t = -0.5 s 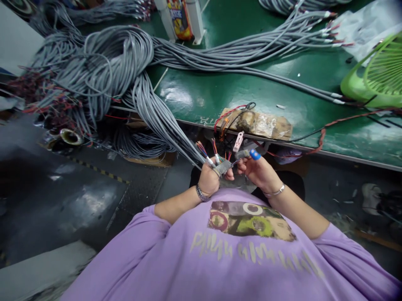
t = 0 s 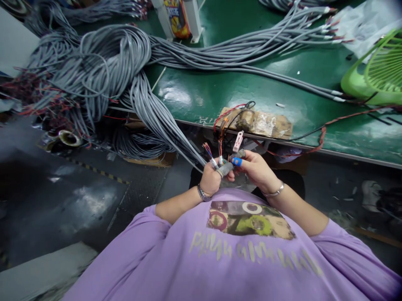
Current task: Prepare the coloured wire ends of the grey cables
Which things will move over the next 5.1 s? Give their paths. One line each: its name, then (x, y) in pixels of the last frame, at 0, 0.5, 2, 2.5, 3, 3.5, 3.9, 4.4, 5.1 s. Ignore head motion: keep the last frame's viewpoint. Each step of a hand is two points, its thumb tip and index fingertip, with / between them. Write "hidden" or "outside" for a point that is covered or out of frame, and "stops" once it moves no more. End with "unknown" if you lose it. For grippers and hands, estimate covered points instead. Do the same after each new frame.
right hand: (232, 161)/(233, 160) (240, 158)/(240, 162) (248, 130)/(236, 144) (248, 126)/(236, 140) (251, 130)/(235, 143) (248, 134)/(238, 144) (246, 130)/(236, 140) (248, 131)/(237, 143) (246, 127)/(238, 139)

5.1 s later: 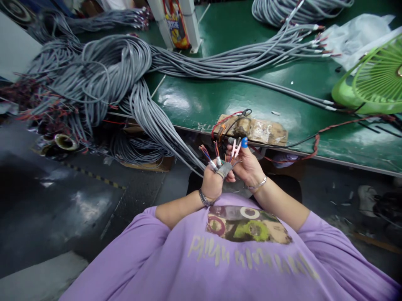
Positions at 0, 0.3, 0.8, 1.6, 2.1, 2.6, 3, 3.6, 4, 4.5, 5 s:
left hand: (232, 163)/(228, 169) (230, 163)/(228, 169) (234, 173)/(229, 178) (232, 170)/(229, 176) (221, 169)/(220, 173) (223, 170)/(221, 174) (222, 166)/(219, 169) (219, 165)/(216, 169) (219, 167)/(217, 170) (221, 170)/(218, 172) (220, 171)/(217, 173)
right hand: (244, 134)/(235, 146) (248, 137)/(234, 147) (239, 163)/(236, 169) (232, 171)/(235, 171) (225, 164)/(228, 169) (223, 167)/(229, 169) (224, 164)/(228, 166) (232, 161)/(237, 164) (226, 169)/(228, 168) (224, 170)/(226, 168) (224, 169)/(224, 168)

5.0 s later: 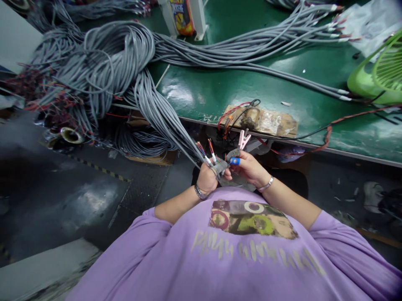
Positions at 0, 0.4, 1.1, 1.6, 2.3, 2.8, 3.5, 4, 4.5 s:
left hand: (227, 163)/(224, 165) (225, 159)/(223, 163) (231, 164)/(227, 169) (229, 162)/(225, 166) (240, 156)/(236, 160) (238, 158)/(233, 163) (240, 154)/(234, 159) (238, 158)/(234, 163) (247, 170)/(238, 173)
right hand: (232, 161)/(231, 160) (232, 160)/(238, 163) (231, 159)/(231, 160) (243, 151)/(242, 156) (252, 127)/(240, 139) (261, 127)/(240, 140) (253, 126)/(240, 140) (261, 131)/(240, 143) (237, 163)/(238, 163)

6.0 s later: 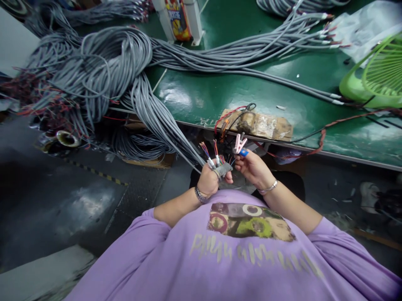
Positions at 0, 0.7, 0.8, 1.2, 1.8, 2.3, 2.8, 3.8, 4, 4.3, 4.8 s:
left hand: (230, 164)/(227, 169) (238, 157)/(233, 164) (238, 157)/(233, 164) (237, 160)/(232, 165) (235, 159)/(232, 164) (236, 157)/(231, 164) (236, 160)/(234, 164) (233, 161)/(227, 166) (234, 160)/(227, 165) (237, 156)/(229, 161) (237, 158)/(230, 163)
right hand: (238, 150)/(240, 154) (249, 131)/(235, 143) (249, 131)/(236, 142) (256, 133)/(235, 145) (248, 134)/(237, 144) (252, 131)/(237, 142) (250, 131)/(237, 144) (252, 138)/(240, 149) (247, 138)/(239, 147) (251, 131)/(240, 145) (248, 129)/(239, 138)

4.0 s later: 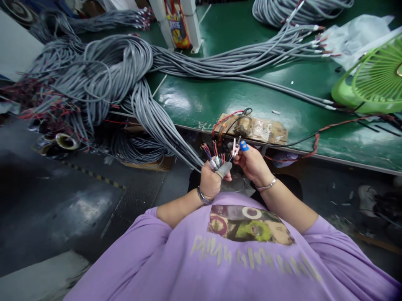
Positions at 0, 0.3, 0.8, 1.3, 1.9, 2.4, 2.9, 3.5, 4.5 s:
bunch of grey cables with coloured wire ends: (185, 150) (186, 149) (186, 149) (186, 149) (181, 150) (185, 163) (185, 166) (171, 158) (186, 160)
left hand: (231, 163)/(224, 168) (234, 159)/(227, 164) (234, 162)/(227, 166) (232, 162)/(227, 166) (226, 166)/(228, 166) (246, 191)/(238, 191) (245, 192)/(240, 187) (199, 187)/(194, 195) (242, 187)/(234, 183)
right hand: (243, 141)/(236, 151) (247, 134)/(237, 148) (245, 133)/(236, 142) (250, 135)/(236, 146) (259, 148)/(254, 156) (248, 184)/(245, 173) (240, 181)/(239, 178) (279, 163)/(278, 161) (232, 182)/(237, 178)

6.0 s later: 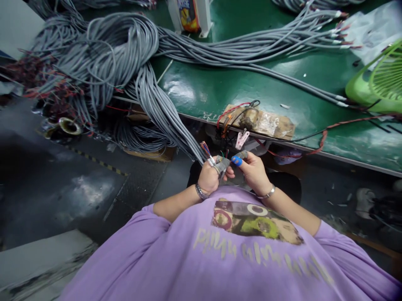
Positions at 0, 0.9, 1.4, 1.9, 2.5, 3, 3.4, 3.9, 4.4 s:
left hand: (230, 160)/(226, 165) (231, 161)/(228, 166) (238, 159)/(232, 163) (239, 157)/(232, 162) (239, 159)/(232, 166) (237, 153)/(231, 160) stops
right hand: (233, 159)/(238, 163) (233, 158)/(237, 160) (252, 128)/(241, 142) (250, 126)/(239, 139) (247, 134)/(240, 142) (250, 127)/(236, 140) (252, 126)/(236, 139) (250, 129)/(239, 141) (251, 126)/(237, 137)

